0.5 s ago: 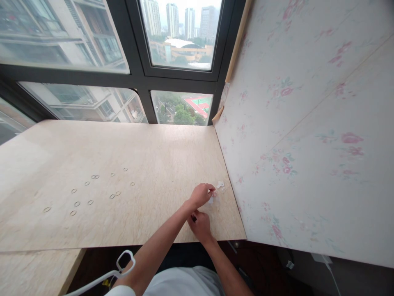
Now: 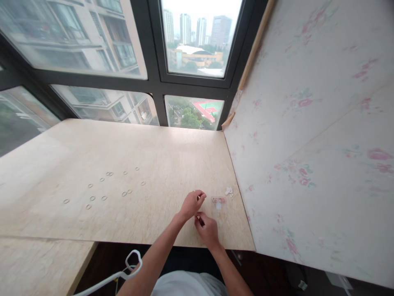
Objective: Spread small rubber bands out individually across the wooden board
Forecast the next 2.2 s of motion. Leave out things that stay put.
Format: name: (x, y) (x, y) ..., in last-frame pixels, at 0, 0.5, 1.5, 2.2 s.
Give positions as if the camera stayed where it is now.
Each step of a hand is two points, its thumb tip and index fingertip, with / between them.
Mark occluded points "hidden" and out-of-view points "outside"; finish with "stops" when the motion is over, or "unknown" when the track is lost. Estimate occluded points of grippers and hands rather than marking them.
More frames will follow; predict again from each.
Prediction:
small rubber band: (204, 196) (176, 202) (116, 179) (113, 186)
left hand: (204, 195)/(206, 199) (159, 209)/(159, 214) (158, 217)/(154, 219) (158, 215)/(154, 218)
right hand: (197, 217)/(194, 217) (174, 203)/(176, 203) (114, 182)/(119, 178) (113, 190)/(117, 186)

